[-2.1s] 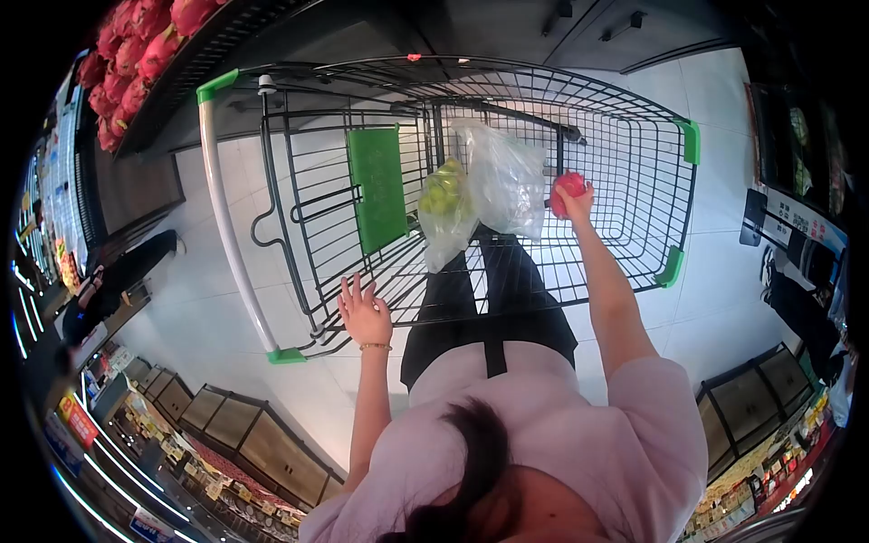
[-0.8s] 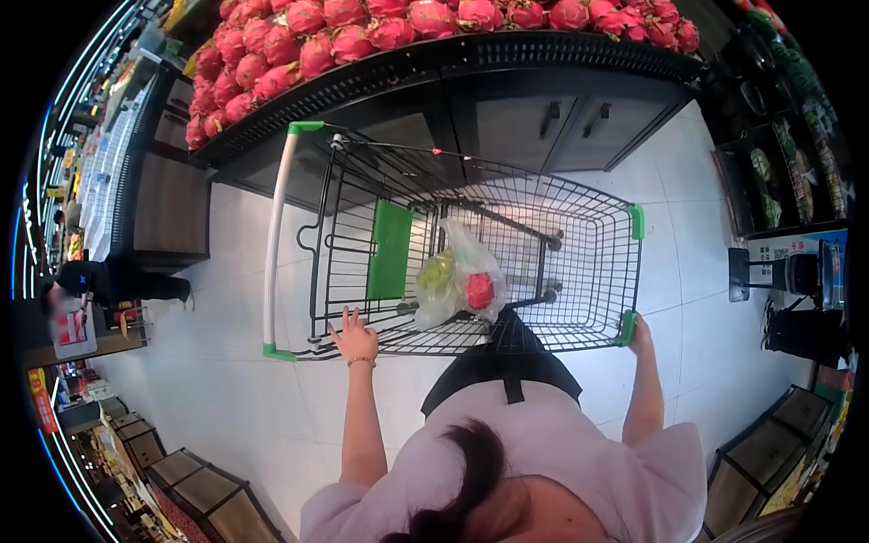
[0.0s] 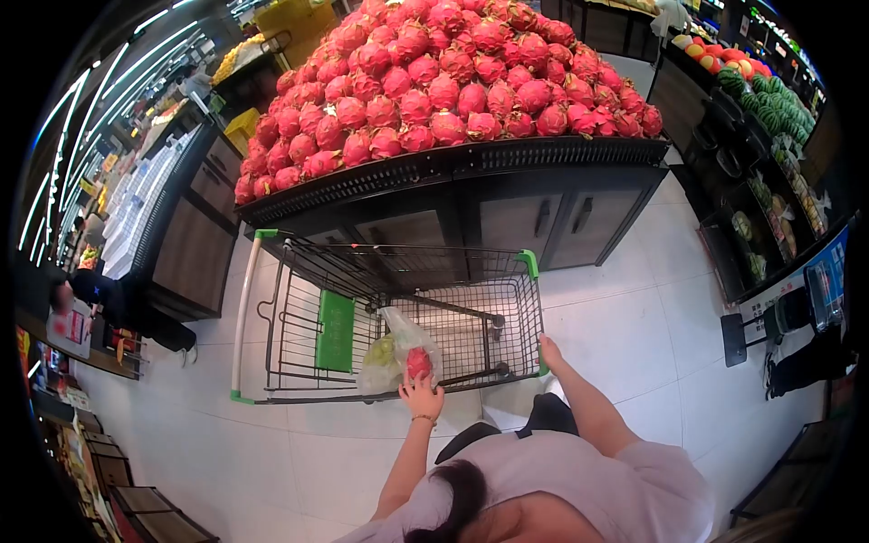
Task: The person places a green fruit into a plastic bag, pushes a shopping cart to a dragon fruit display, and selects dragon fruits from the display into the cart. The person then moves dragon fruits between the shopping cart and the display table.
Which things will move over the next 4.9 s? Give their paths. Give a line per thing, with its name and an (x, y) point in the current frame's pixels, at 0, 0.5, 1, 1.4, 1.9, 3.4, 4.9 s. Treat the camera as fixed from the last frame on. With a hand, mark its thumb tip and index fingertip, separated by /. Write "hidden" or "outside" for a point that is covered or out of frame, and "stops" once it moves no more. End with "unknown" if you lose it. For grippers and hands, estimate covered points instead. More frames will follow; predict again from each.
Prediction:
shopping cart with green trim: (394, 323) (398, 299) (375, 315) (361, 306) (415, 143) stops
red dragon fruit: hidden (443, 16) (443, 16) (443, 16) (443, 16) (445, 95) (445, 357)
left hand: (438, 388)/(430, 376) (533, 323)/(511, 308) (497, 355)/(482, 351) (480, 343)/(474, 347) (474, 41)/(465, 33) (436, 98)/(440, 92) (444, 343)/(423, 350)
right hand: (540, 332)/(535, 342) (581, 317)/(576, 322) (605, 280)/(599, 285) (592, 278)/(589, 283) (583, 237)/(580, 243) (590, 222)/(588, 228) (551, 249)/(553, 257)

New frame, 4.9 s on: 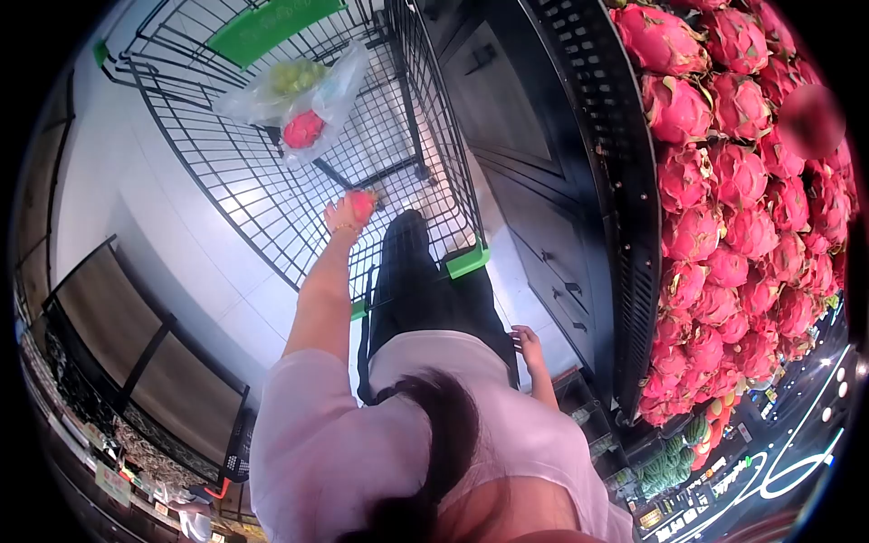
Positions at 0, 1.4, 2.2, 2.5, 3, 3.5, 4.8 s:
red dragon fruit: (357, 206) (323, 195) stops
red dragon fruit: (825, 195) (825, 195) (831, 215) (846, 282) (714, 394) (650, 383) (350, 234)
left hand: (368, 213)/(348, 188) (795, 333)/(824, 340) unknown
right hand: (519, 329)/(511, 328) (526, 336)/(521, 330) (550, 323)/(544, 318) (552, 324)/(546, 319) (583, 336)/(577, 327) (655, 405)/(655, 375) (548, 358)/(538, 345)

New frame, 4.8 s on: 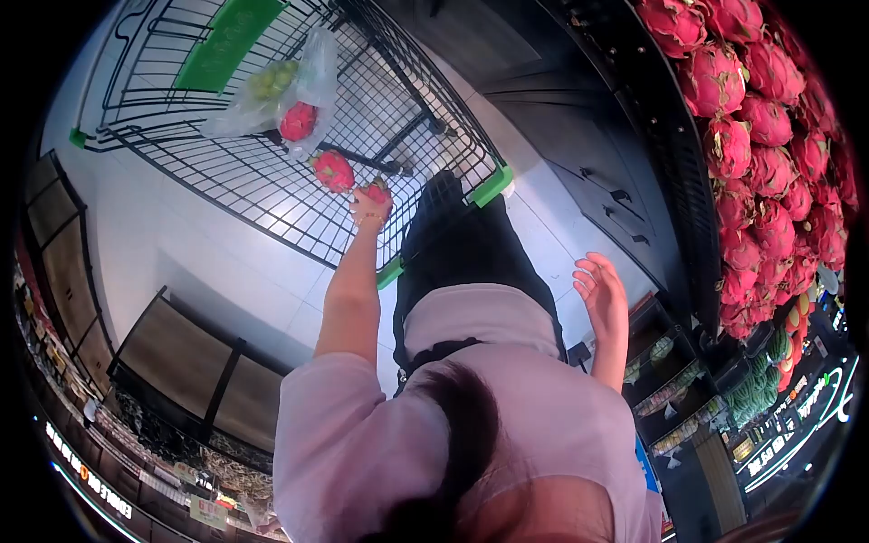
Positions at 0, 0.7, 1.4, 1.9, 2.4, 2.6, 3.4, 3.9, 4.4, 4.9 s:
red dragon fruit: hidden hidden hidden hidden hidden hidden (813, 345) (790, 315) (388, 153) (407, 177)
left hand: (393, 200)/(358, 188) (387, 182)/(361, 174) unknown
right hand: (604, 267)/(589, 255) (624, 250)/(609, 236) (760, 333)/(751, 300) (773, 355)/(773, 325) (781, 335)/(780, 307) (782, 337)/(782, 309) (791, 376)/(809, 311) (759, 323)/(771, 266) (685, 294)/(668, 229) (632, 270)/(611, 239)

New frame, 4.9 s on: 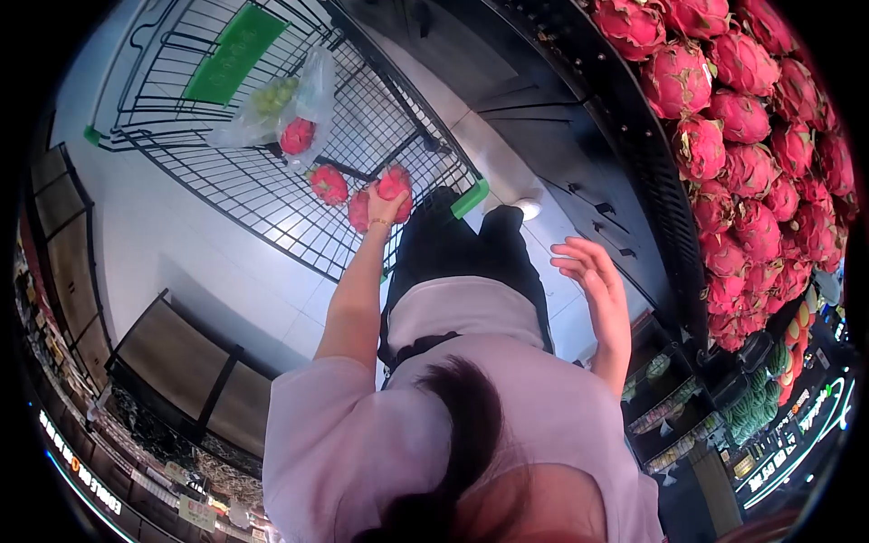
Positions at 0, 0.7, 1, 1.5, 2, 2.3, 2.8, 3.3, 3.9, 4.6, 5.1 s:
dragon fruit with green scales: hidden hidden hidden hidden hidden hidden hidden hidden hidden (715, 266) (375, 179)
left hand: (405, 190)/(374, 180) (406, 175)/(368, 167) (406, 185)/(372, 172) (409, 170)/(397, 160) (760, 174)/(781, 144) unknown
right hand: (589, 270)/(570, 242) (586, 274)/(571, 252) (576, 277)/(567, 253) (682, 285)/(683, 260) (782, 323)/(786, 314) (788, 333)/(791, 325) (778, 334)/(780, 326) (782, 329)/(783, 323) (798, 384)/(811, 331) (676, 312)/(751, 263) (584, 264)/(625, 219)

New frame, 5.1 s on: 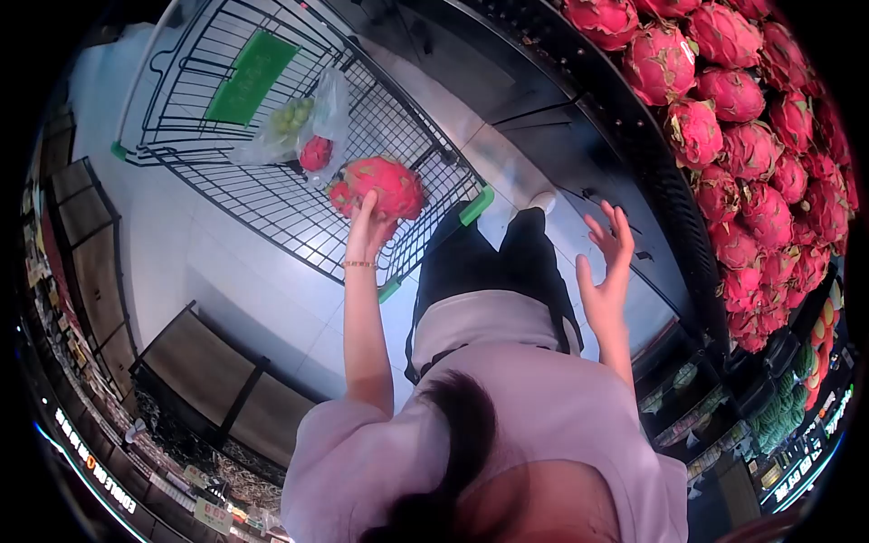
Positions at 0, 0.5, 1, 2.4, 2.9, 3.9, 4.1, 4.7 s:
dragon fruit with green scales: (382, 189) (432, 174) (439, 165) hidden hidden (435, 169) stops
red dragon fruit: hidden hidden hidden hidden hidden (377, 143) (366, 164) (395, 155)
left hand: (374, 193)/(370, 178) (447, 170)/(418, 168) (441, 167)/(417, 158) unknown
right hand: (581, 259)/(617, 210) (599, 276)/(598, 256) (605, 273)/(600, 261) (786, 315)/(786, 307) (788, 310)/(790, 301) (698, 280)/(691, 270) (667, 279)/(656, 271) (622, 287)/(612, 277)

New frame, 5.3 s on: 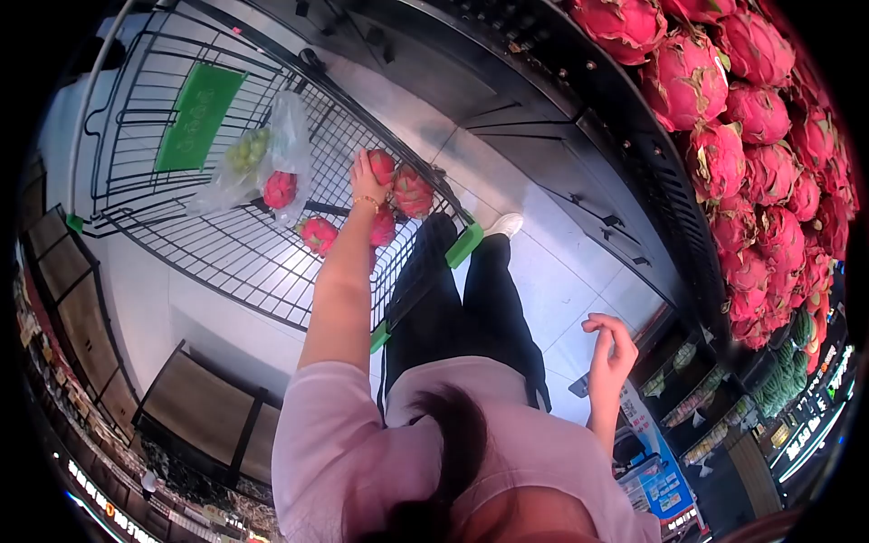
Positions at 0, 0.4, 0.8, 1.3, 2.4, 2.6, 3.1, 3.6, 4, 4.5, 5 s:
red dragon fruit: (377, 168) (315, 172) stops
red dragon fruit: (840, 229) (840, 229) (840, 229) (843, 237) hidden (628, 253) (337, 223) (335, 197) (337, 199) (338, 213) hidden
left hand: (391, 183)/(361, 148) (425, 236)/(412, 227) (404, 180)/(366, 153) unknown
right hand: (605, 327)/(593, 320) (643, 345)/(639, 336) (715, 361)/(715, 353) (756, 362)/(758, 355) (759, 352)/(757, 342) (747, 347)/(745, 336) (661, 342)/(651, 334) (611, 331)/(599, 325) (600, 319)/(589, 313) (644, 335)/(636, 327) (755, 328)/(756, 318)

